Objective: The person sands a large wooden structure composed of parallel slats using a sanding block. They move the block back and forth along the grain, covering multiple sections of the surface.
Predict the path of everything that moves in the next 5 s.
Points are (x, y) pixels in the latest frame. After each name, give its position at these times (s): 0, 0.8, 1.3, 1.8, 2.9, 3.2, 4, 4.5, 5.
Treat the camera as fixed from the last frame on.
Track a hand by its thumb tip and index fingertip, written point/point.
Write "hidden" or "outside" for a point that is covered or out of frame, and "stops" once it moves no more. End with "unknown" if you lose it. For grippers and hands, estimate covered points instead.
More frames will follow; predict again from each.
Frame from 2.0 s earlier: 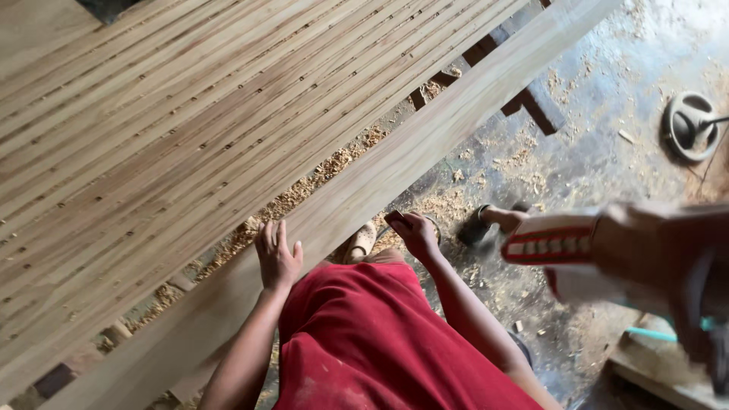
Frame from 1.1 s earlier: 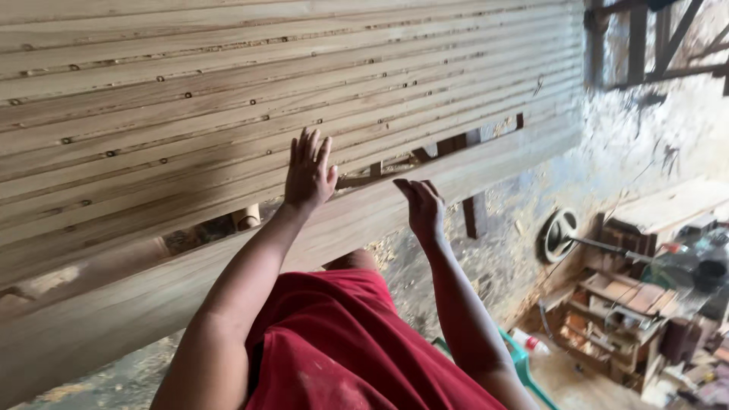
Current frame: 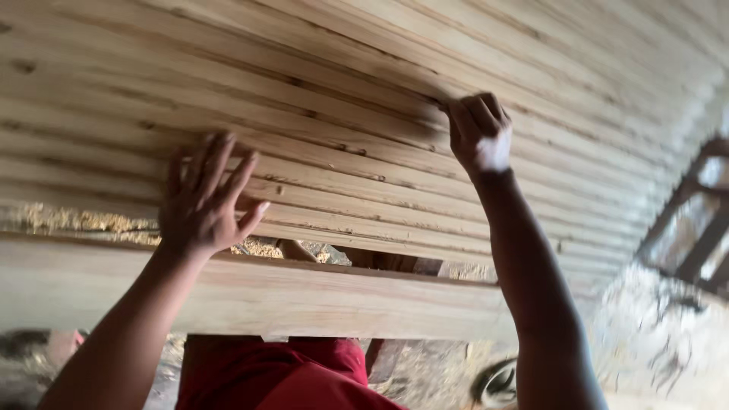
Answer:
small folded dark sandpaper block: (449, 107) (420, 104) (462, 108) (455, 86) hidden hidden hidden hidden hidden
reddish-brown sanding block: (244, 203) (231, 204) (235, 202) (362, 82) (389, 84) (408, 89) (424, 102) (485, 134) (525, 133)
left hand: (271, 201)/(251, 147) (260, 205)/(237, 151) (260, 205)/(241, 148) (335, 128)/(336, 61) (401, 89)/(389, 78) (413, 91)/(400, 96) (441, 102)/(430, 108) (494, 138)/(488, 139) (523, 146)/(518, 147)
right hand: (463, 105)/(462, 109) (409, 91)/(411, 96) (447, 105)/(443, 107) (397, 121)/(432, 80) (513, 293)/(529, 296) (510, 294)/(525, 297) (508, 294)/(527, 296) (514, 293)/(535, 298) (516, 300)/(540, 305)

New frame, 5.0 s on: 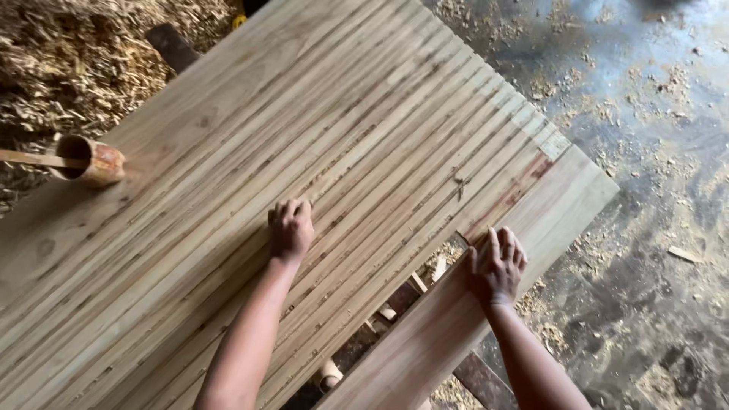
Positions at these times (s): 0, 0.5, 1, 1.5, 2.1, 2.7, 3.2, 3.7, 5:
small folded dark sandpaper block: hidden hidden hidden (464, 257) (302, 385) (271, 243) (264, 238) (204, 301) (178, 322)
reddish-brown sanding block: (303, 206) (339, 196) (371, 150) (250, 342) outside outside outside outside hidden
left hand: (314, 209)/(312, 213) (345, 183)/(346, 185) (373, 152)/(375, 150) (256, 345)/(256, 348) outside (155, 396)/outside (164, 394)/outside (157, 396)/outside unknown
right hand: (471, 253)/(495, 232) (471, 256)/(492, 234) (474, 249)/(497, 227) (452, 269)/(466, 248) (300, 391)/(293, 383) (272, 251)/(270, 247) (265, 239)/(260, 243) (212, 302)/(211, 302) (196, 325)/(177, 321)

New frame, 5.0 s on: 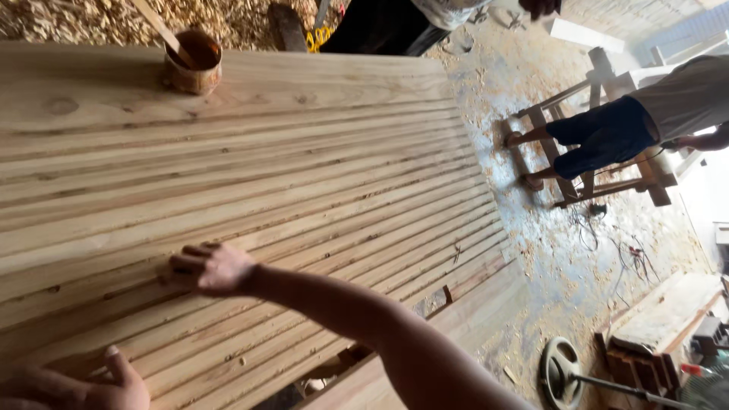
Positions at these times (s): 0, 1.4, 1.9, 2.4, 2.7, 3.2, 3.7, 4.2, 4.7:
small folded dark sandpaper block: (177, 271) (46, 321) (35, 320) (169, 300) (377, 239) (442, 187) (425, 178) (406, 184) (375, 192)
right hand: (196, 282)/(175, 269) (44, 324)/(43, 326) (28, 319)/(32, 323) (171, 307)/(160, 303) (380, 245)/(377, 240) (444, 187)/(444, 185) (426, 177)/(423, 177) (404, 184)/(399, 186) (376, 193)/(373, 195)

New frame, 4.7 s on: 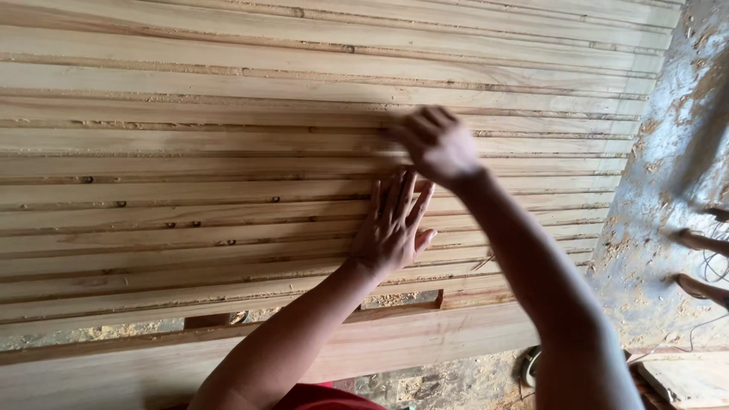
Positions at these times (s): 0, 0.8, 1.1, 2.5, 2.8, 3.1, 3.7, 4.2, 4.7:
small folded dark sandpaper block: (398, 129) (437, 135) (391, 132) (105, 118) (124, 137) (81, 121) (202, 133) (69, 137) outside
reddish-brown sanding block: hidden (420, 184) (418, 188) (74, 186) (42, 186) (42, 187) (53, 188) (55, 196) outside
left hand: (437, 231)/(429, 180) (435, 229)/(427, 179) (432, 226)/(424, 178) (96, 173)/(3, 134) (71, 178)/outside (64, 180)/outside (68, 174)/outside (77, 184)/outside outside
right hand: (398, 130)/(392, 131) (422, 126)/(429, 128) (385, 126)/(390, 134) (115, 121)/(110, 129) (107, 127)/(111, 139) (86, 125)/(81, 133) (205, 126)/(185, 131) (73, 140)/(70, 143) outside

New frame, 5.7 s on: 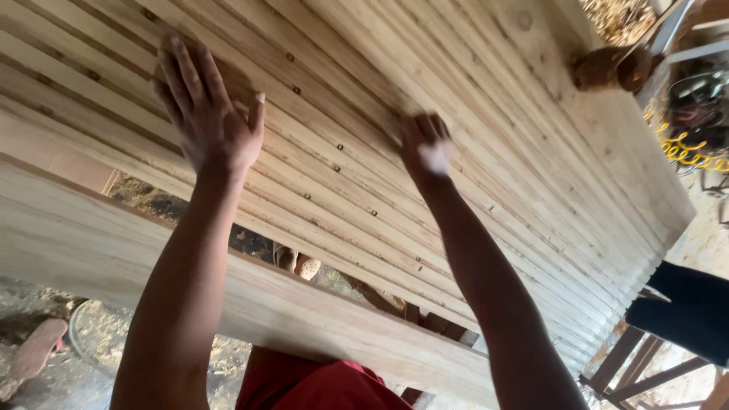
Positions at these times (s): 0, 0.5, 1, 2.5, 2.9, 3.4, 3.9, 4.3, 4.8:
small folded dark sandpaper block: (409, 121) (372, 92) (280, 15) outside outside outside outside outside outside
reddish-brown sanding block: (240, 110) (241, 107) hidden outside outside hidden hidden hidden hidden
left hand: (261, 92)/(193, 41) (263, 89)/(191, 39) (253, 87)/(189, 41) outside outside outside outside outside unknown
right hand: (400, 123)/(402, 121) (370, 98)/(365, 94) (282, 35)/(279, 20) outside outside outside outside outside outside

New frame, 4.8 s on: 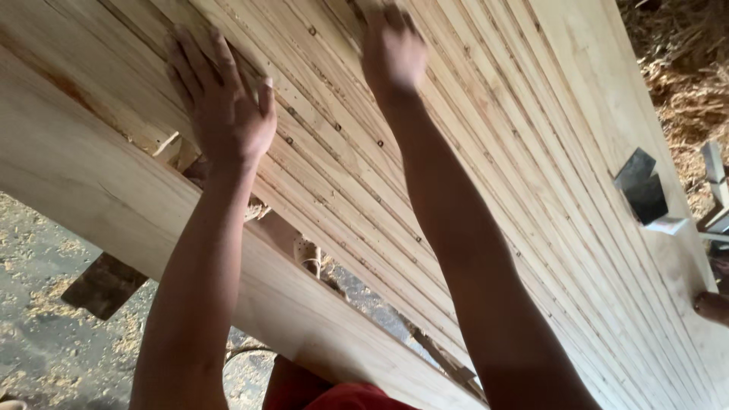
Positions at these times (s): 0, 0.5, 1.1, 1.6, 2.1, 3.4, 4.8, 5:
small folded dark sandpaper block: (370, 11) (436, 174) (441, 176) (409, 140) (329, 51) (311, 39) outside outside
reddish-brown sanding block: hidden (258, 91) (252, 91) (248, 81) hidden outside outside outside
left hand: (267, 76)/(206, 29) (271, 81)/(209, 32) (266, 76)/(203, 26) (263, 72)/(203, 28) (228, 59)/outside outside outside outside
right hand: (370, 16)/(373, 20) (433, 177)/(434, 177) (429, 168)/(429, 163) (406, 137)/(404, 128) (325, 55)/(324, 41) (309, 32)/(318, 29) outside outside

